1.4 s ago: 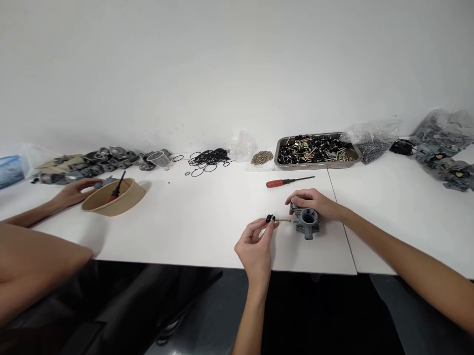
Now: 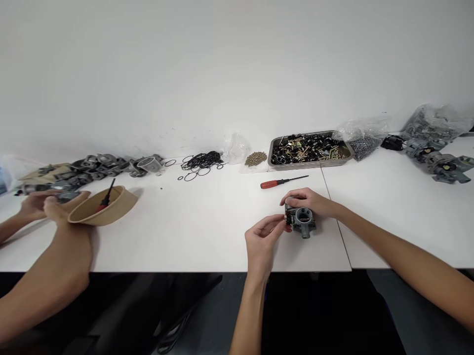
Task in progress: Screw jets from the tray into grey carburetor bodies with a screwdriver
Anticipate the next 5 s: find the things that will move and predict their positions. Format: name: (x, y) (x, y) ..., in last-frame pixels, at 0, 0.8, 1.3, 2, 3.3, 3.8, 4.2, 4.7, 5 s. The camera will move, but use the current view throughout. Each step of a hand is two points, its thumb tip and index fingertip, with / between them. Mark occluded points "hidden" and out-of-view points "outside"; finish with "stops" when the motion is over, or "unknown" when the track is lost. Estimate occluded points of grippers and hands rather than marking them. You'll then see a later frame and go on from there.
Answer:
red-handled screwdriver: (279, 182) (279, 182) (281, 181) (220, 163) (219, 165) (218, 165) (220, 166) stops
round brass valve plate: hidden hidden hidden hidden hidden (306, 147) (301, 147) (303, 216) (303, 217)
left hand: (288, 221)/(285, 217) (289, 222)/(290, 222) (280, 186)/(278, 180) (218, 154)/(215, 160) (215, 156)/(210, 163) stops
right hand: (284, 200)/(282, 206) (284, 200)/(282, 206) (284, 196)/(282, 207) (303, 153)/(301, 154) (302, 149)/(302, 156) (306, 148)/(303, 146) (299, 148)/(299, 148) (297, 216)/(301, 216) (298, 214)/(299, 210)

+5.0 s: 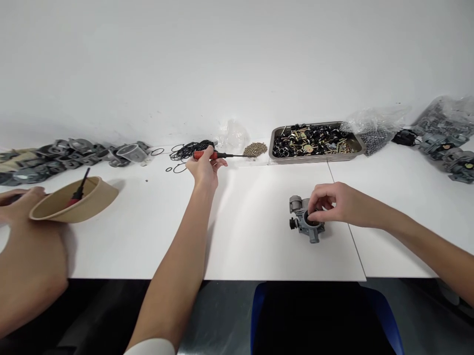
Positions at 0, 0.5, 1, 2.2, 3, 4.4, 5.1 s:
red-handled screwdriver: (218, 155) (254, 157) (265, 163) (271, 165) (272, 165) hidden (303, 152)
left hand: (213, 146)/(206, 153) (251, 141)/(245, 155) (265, 150)/(262, 159) (271, 151)/(264, 158) (275, 153)/(266, 158) unknown
right hand: (309, 217)/(309, 212) (310, 183)/(308, 175) (307, 187)/(307, 187) (307, 187)/(310, 190) (309, 188)/(311, 190) (305, 240)/(284, 217) (301, 236)/(289, 224)

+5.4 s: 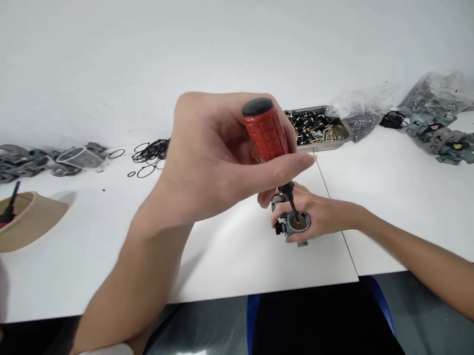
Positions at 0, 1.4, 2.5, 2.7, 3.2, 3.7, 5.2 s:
red-handled screwdriver: (276, 158) (303, 174) (312, 175) (294, 179) (299, 179) (283, 191) hidden
grey carburetor body: (295, 221) (287, 236) (287, 236) (287, 236) (287, 236) (287, 236) (473, 150)
left hand: (316, 158)/(300, 163) (347, 215)/(347, 97) (347, 208)/(354, 116) (330, 193)/(354, 117) (330, 196)/(337, 161) unknown
right hand: (288, 241)/(274, 229) (261, 104)/(329, 146) (287, 118)/(325, 145) unknown

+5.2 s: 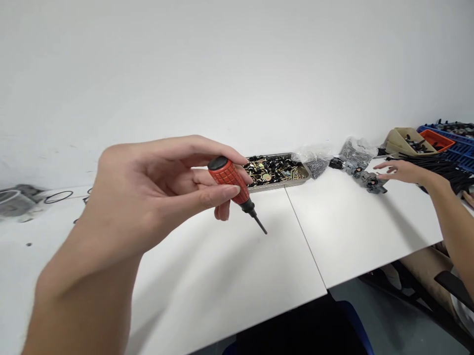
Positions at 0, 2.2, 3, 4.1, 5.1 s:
red-handled screwdriver: (237, 190) (236, 189) (237, 192) (252, 210) (250, 205)
left hand: (234, 185)/(244, 169) (234, 184)/(243, 170) (245, 188)/(248, 173) (249, 212)/(245, 207) (235, 203)/(235, 198)
right hand: (375, 175)/(371, 169) (378, 169)/(377, 163) (360, 164)/(361, 156) (276, 206)/(274, 205) (287, 206)/(279, 191)

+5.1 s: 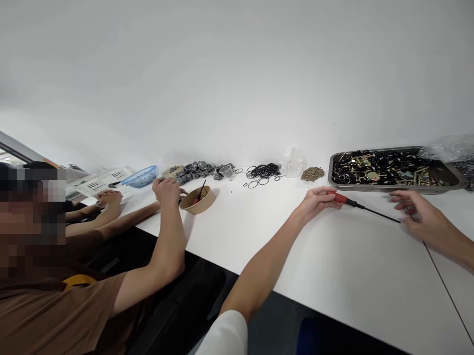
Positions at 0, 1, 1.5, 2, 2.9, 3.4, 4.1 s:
second metal shaft with black lever: hidden hidden hidden hidden (392, 151) (342, 187) (334, 188)
left hand: (337, 197)/(336, 192) (339, 199)/(337, 195) (339, 197)/(337, 193) (339, 198)/(337, 193) (336, 194)/(334, 190) (343, 184)/(340, 188) (336, 187)/(329, 181)
right hand: (404, 219)/(390, 197) (396, 217)/(383, 207) (398, 217)/(382, 207) (400, 216)/(383, 207) (378, 152)/(379, 153) (341, 184)/(339, 184) (346, 191)/(337, 191)

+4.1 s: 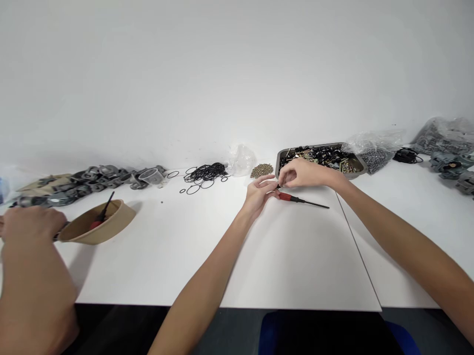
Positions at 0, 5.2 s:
second metal shaft with black lever: (278, 184) (263, 191)
right hand: (288, 186)/(280, 187) (340, 127)/(326, 122)

